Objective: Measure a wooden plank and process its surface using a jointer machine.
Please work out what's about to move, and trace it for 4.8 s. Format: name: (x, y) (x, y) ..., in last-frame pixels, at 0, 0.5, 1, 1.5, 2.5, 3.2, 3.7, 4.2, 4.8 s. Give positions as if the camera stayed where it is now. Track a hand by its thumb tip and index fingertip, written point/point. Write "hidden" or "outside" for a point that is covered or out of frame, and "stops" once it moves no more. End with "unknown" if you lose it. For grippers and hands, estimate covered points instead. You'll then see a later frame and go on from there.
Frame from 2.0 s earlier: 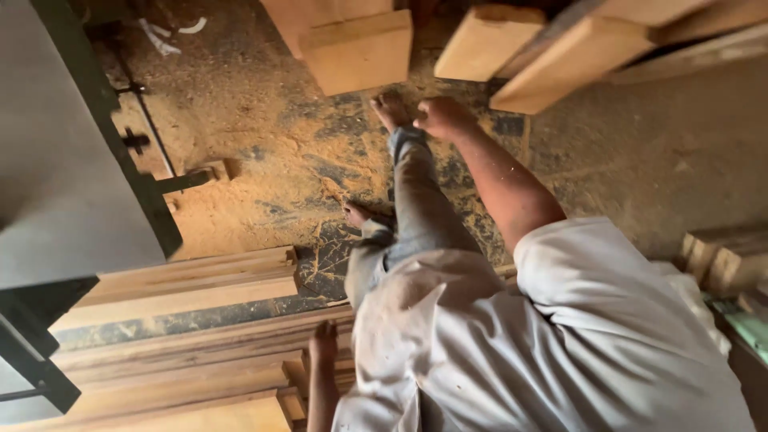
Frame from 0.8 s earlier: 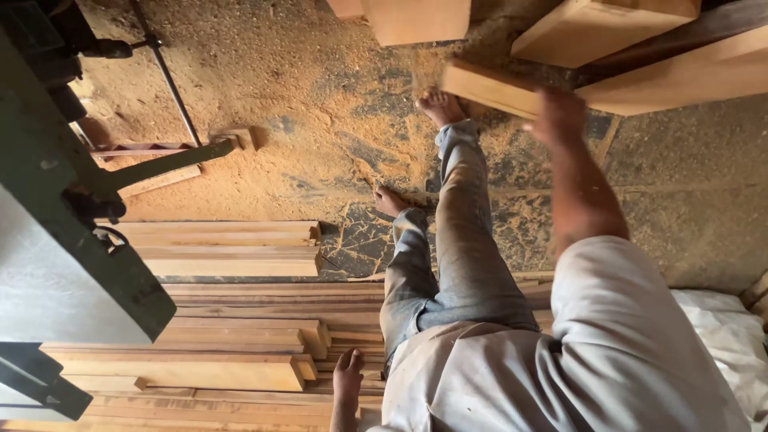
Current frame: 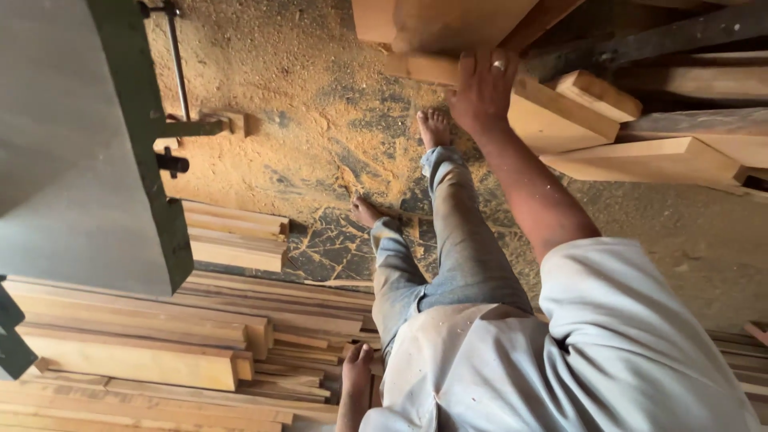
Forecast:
wide plank with chalk mark and bark edge: (438, 66) (456, 145) (392, 271) (378, 238) (361, 148) (340, 112) (311, 114) (293, 108) (279, 99)
left hand: (369, 345)/(373, 345) (406, 313)/(406, 311) (379, 291)/(412, 268) (334, 296)/(330, 275) (390, 222)/(349, 218) (343, 181)/(309, 175) (337, 180)/(302, 175) (323, 176)/(289, 171) (305, 166)/(273, 162)
right hand: (451, 93)/(467, 57) (465, 179)/(449, 165) (476, 327)/(465, 289) (498, 256)/(483, 206) (464, 178)/(448, 174) (421, 156)/(409, 156) (428, 178)/(378, 156) (405, 157)/(352, 150) (387, 141)/(332, 141)

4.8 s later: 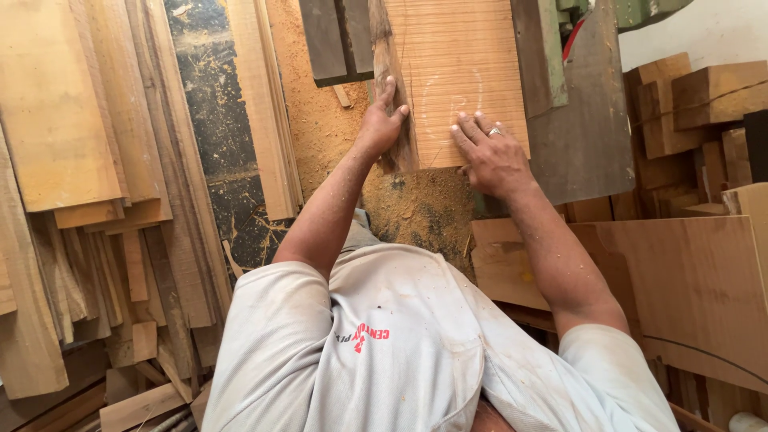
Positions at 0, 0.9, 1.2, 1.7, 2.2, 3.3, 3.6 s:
wide plank with chalk mark and bark edge: (449, 67) (441, 9) outside outside outside outside outside
left hand: (408, 107)/(391, 76) (385, 39)/(383, 4) (384, 16)/outside (386, 3)/outside (384, 23)/outside outside outside
right hand: (467, 164)/(453, 125) (447, 98)/(440, 52) (446, 77)/(440, 29) (444, 42)/outside (445, 24)/outside outside outside

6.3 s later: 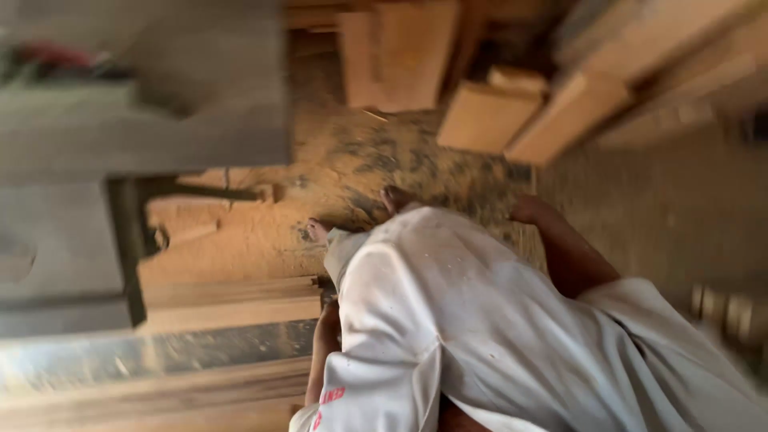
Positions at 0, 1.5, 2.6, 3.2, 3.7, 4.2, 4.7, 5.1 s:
wide plank with crack and yellow spot: (414, 54) (486, 135) (448, 230) (445, 208) (454, 135) (445, 128) (435, 117) (425, 109)
left hand: (330, 308)/(328, 285) (374, 344)/(372, 347) (422, 264)/(425, 253) (462, 266)/(453, 246) (456, 192)/(435, 183) (466, 187)/(428, 205) (457, 175)/(418, 191) (447, 168)/(408, 182)
right hand: (504, 217)/(512, 208) (505, 150)/(525, 117) (515, 231)/(496, 235) (567, 227)/(549, 217) (569, 181)/(550, 176) (558, 166)/(540, 165) (550, 157)/(536, 157) (541, 151)/(529, 149)

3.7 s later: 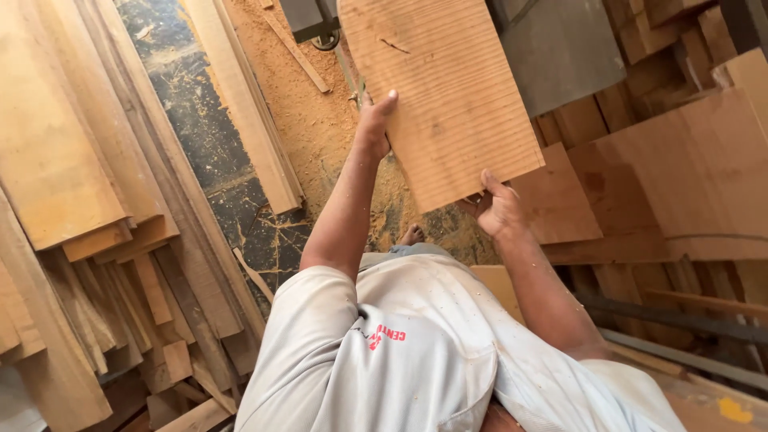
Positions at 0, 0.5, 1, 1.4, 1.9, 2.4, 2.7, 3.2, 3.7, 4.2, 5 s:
wide plank with crack and yellow spot: (438, 90) (437, 78) (438, 61) (436, 49) (434, 40) (432, 28) (431, 23) (429, 13) (424, 3) outside outside
left hand: (398, 96)/(390, 85) (409, 105)/(368, 89) (411, 90)/(370, 72) (410, 78)/(370, 60) (406, 64)/(363, 51) (401, 47)/(359, 36) (399, 42)/(357, 30) (393, 26)/(352, 14) (388, 12)/outside (386, 4)/outside outside
right hand: (486, 171)/(476, 166) (489, 156)/(477, 152) (490, 143)/(480, 142) (487, 131)/(480, 130) (483, 120)/(477, 119) (477, 104)/(473, 105) (475, 97)/(471, 98) (470, 81)/(466, 84) (464, 67)/(460, 69) (463, 57)/(459, 62) (460, 38)/(457, 43)

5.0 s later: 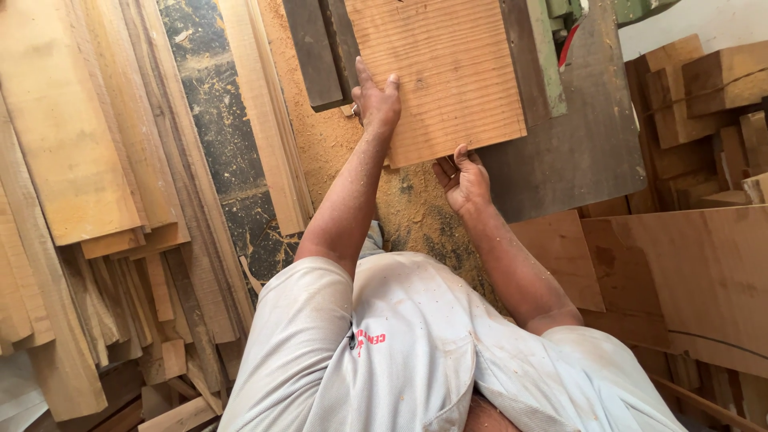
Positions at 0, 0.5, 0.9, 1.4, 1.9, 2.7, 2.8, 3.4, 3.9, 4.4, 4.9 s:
wide plank with crack and yellow spot: (437, 65) (435, 68) (447, 97) (469, 182) (583, 227) (578, 216) (569, 215) (386, 207) (324, 153) (285, 57) (299, 42)
left hand: (394, 78)/(354, 60) (393, 78)/(354, 60) (404, 112)/(365, 93) (433, 204)/(397, 181) (568, 304)/(576, 256) (509, 312)/(514, 277) (517, 303)/(518, 261) (359, 241)/(371, 234) (294, 200)/(299, 185) (258, 102)/(238, 96) (256, 68)/(243, 58)
right hand: (462, 145)/(460, 142) (460, 141)/(458, 139) (466, 180)/(468, 174) (494, 273)/(497, 263) (587, 281)/(621, 264) (581, 278)/(634, 258) (565, 278)/(618, 260) (443, 290)/(438, 280) (408, 230)/(390, 215) (356, 162)/(347, 128) (398, 302)/(406, 285)

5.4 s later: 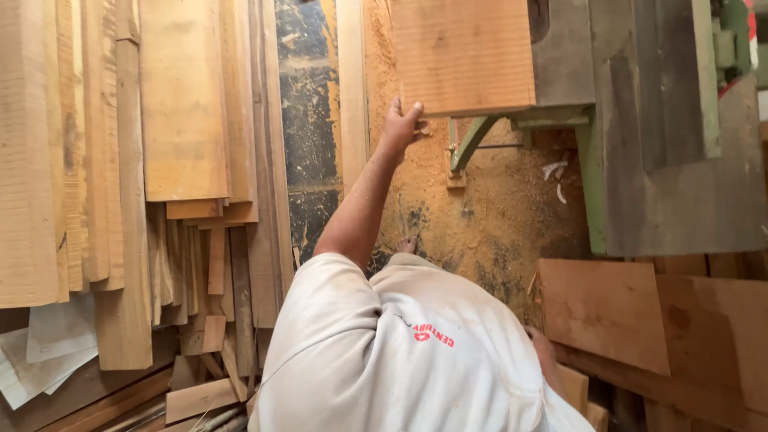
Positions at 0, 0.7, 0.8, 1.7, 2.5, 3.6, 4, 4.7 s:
left hand: (421, 103)/(413, 95) (406, 70)/(359, 36) (413, 36)/outside (498, 202)/(501, 183) (438, 205)/(437, 200) (439, 278)/(434, 271) (429, 262)/(428, 259) (486, 166)/(491, 170)
right hand: (515, 334)/(518, 326) (520, 326)/(518, 319) (519, 330)/(521, 323) (532, 301)/(527, 305) (545, 270)/(549, 269) (539, 303)/(549, 301) (525, 303)/(534, 300) (523, 167)/(502, 161)

